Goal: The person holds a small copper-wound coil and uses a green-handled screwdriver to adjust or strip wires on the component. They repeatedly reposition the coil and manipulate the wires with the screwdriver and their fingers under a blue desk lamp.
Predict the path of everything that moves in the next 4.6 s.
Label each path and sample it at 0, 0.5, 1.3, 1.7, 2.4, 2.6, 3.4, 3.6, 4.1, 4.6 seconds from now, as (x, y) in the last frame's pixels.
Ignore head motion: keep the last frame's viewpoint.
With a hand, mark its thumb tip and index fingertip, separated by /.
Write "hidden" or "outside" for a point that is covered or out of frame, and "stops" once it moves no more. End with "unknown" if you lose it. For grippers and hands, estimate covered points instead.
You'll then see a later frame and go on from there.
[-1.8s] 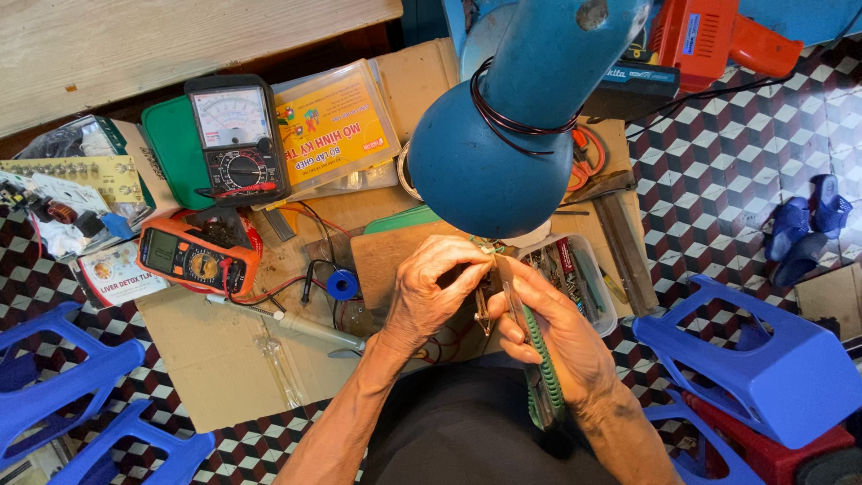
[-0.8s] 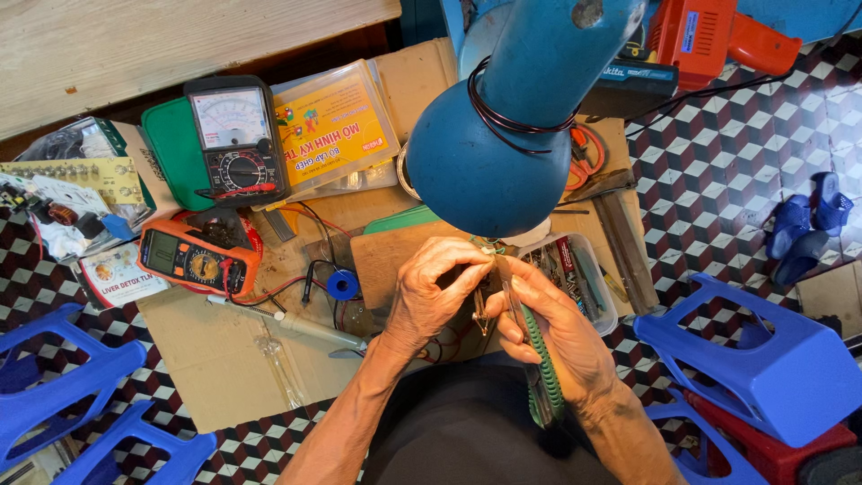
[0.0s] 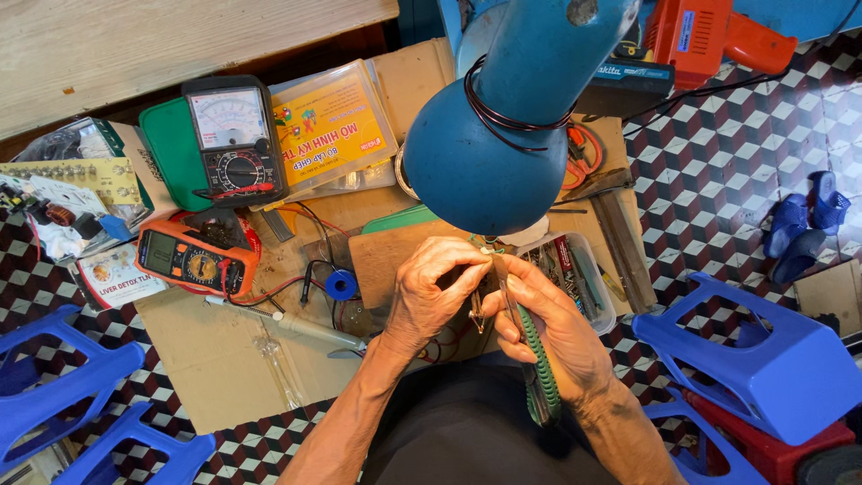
green-handled utility knife: (533, 350) (534, 351) (545, 334) (554, 333) (550, 317) (545, 314) (566, 324) (571, 327) (585, 334) (585, 334)
right hand: (520, 280)/(491, 259) (520, 280)/(492, 261) (520, 280)/(498, 251) (513, 285)/(494, 253) (543, 263)/(513, 252) (528, 260)/(508, 250) (503, 267)/(497, 232) (502, 267)/(496, 235) (527, 247)/(520, 235) (509, 268)/(506, 246)

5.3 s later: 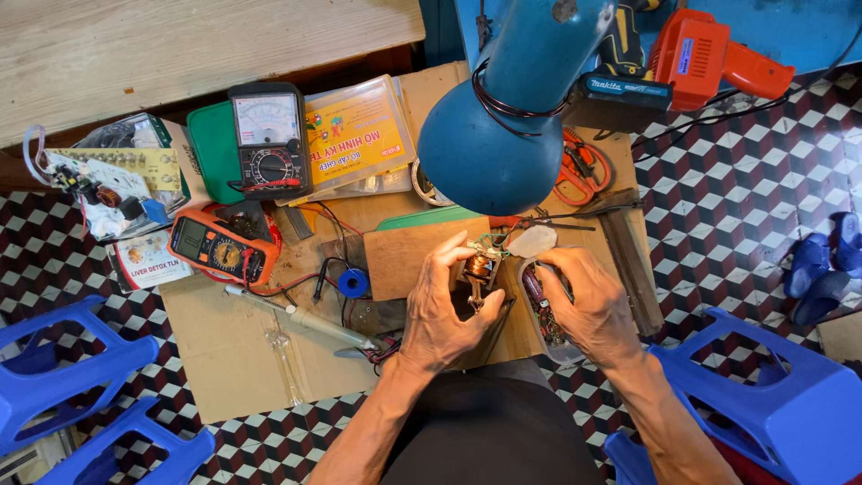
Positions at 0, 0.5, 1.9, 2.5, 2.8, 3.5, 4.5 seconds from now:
left hand: (497, 295)/(466, 247) (490, 271)/(472, 249) (502, 266)/(496, 256) (505, 267)/(499, 254) (504, 260)/(498, 254) stops
right hand: (542, 279)/(547, 261) (499, 260)/(503, 255) (514, 241)/(512, 249) (515, 239)/(516, 248) (517, 239)/(516, 248) (530, 253)/(529, 237) (523, 254)/(514, 242)

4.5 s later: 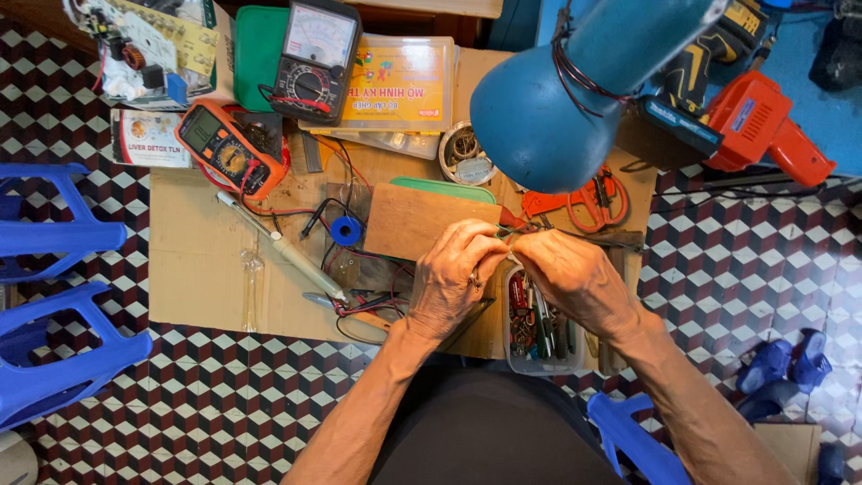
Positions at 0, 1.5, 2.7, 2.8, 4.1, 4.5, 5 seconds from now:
green-handled utility knife: (545, 326) (545, 326) (545, 326) (545, 326) (545, 326) (556, 317) (601, 346)
left hand: (501, 257)/(499, 246) (503, 259)/(500, 250) (503, 259)/(498, 252) (503, 259)/(498, 251) (521, 266)/(517, 258) (523, 302)/(487, 227) (481, 328)/(447, 240)
right hand: (521, 260)/(518, 244) (521, 266)/(521, 250) (520, 266)/(519, 248) (521, 265)/(520, 247) (578, 303)/(587, 294) (539, 328)/(550, 316) (562, 334)/(582, 330)

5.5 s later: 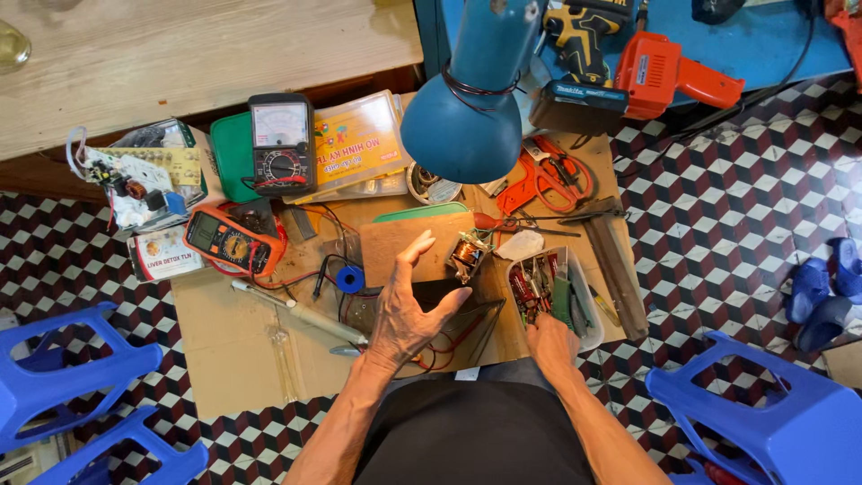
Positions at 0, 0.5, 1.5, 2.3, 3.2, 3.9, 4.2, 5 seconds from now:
copper-wound coil assembly: (467, 253) (467, 253) (467, 253) (455, 260) (444, 265) stops
red-handled pliers: (531, 296) (529, 300) (544, 322) (529, 248) (504, 252) stops
left hand: (468, 294)/(429, 241) (439, 314)/(398, 265) (533, 332)/(544, 349) (464, 254)/(450, 235) (460, 253)/(455, 243) stops
right hand: (529, 325)/(537, 328) (528, 323)/(538, 315) (549, 320)/(505, 310) (528, 268)/(517, 252) (524, 260)/(493, 226) (525, 260)/(489, 231) stops

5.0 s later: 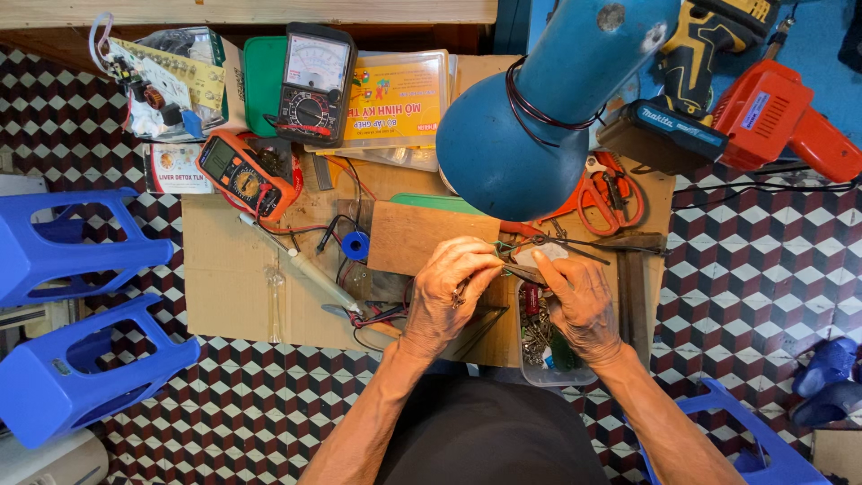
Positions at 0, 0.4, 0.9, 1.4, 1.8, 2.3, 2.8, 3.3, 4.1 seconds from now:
copper-wound coil assembly: (474, 272) (475, 272) (474, 272) (471, 273) (470, 272) (480, 268) (476, 266) (469, 261) (502, 248)
red-handled pliers: (541, 278) (542, 278) (542, 281) (568, 295) (543, 337) (548, 329) hidden hidden hidden
left hand: (495, 272)/(494, 261) (495, 273)/(494, 261) (497, 274)/(495, 263) (494, 272)/(491, 262) (492, 270)/(489, 260) (495, 297)/(474, 233) (492, 284)/(471, 248) (493, 280)/(462, 240) (446, 239)/(457, 212)
right hand: (566, 291)/(538, 251) (565, 294)/(538, 251) (565, 295)/(537, 250) (559, 304)/(565, 273) (544, 347)/(550, 331) (538, 329)/(548, 311) (507, 284)/(497, 268) (496, 274)/(488, 252) (542, 266)/(514, 249)

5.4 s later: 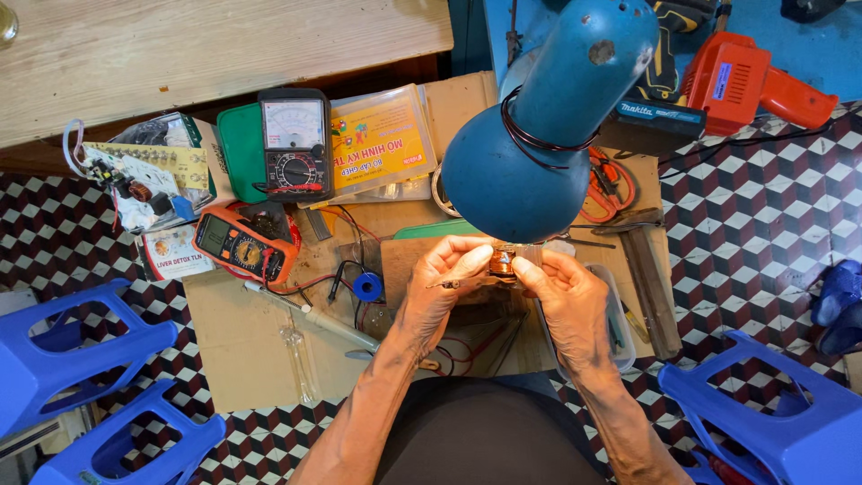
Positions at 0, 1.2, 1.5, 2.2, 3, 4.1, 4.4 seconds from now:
left hand: (482, 254)/(491, 246) (488, 268)/(494, 248) (482, 264)/(490, 243) (474, 270)/(486, 249) (474, 272)/(486, 248) (488, 303)/(475, 245) (486, 295)/(477, 250)
right hand: (522, 267)/(521, 252) (528, 273)/(532, 237) (531, 276)/(534, 242) (512, 277)/(509, 255) (506, 276)/(500, 254) (505, 268)/(504, 256) (506, 265)/(502, 253)

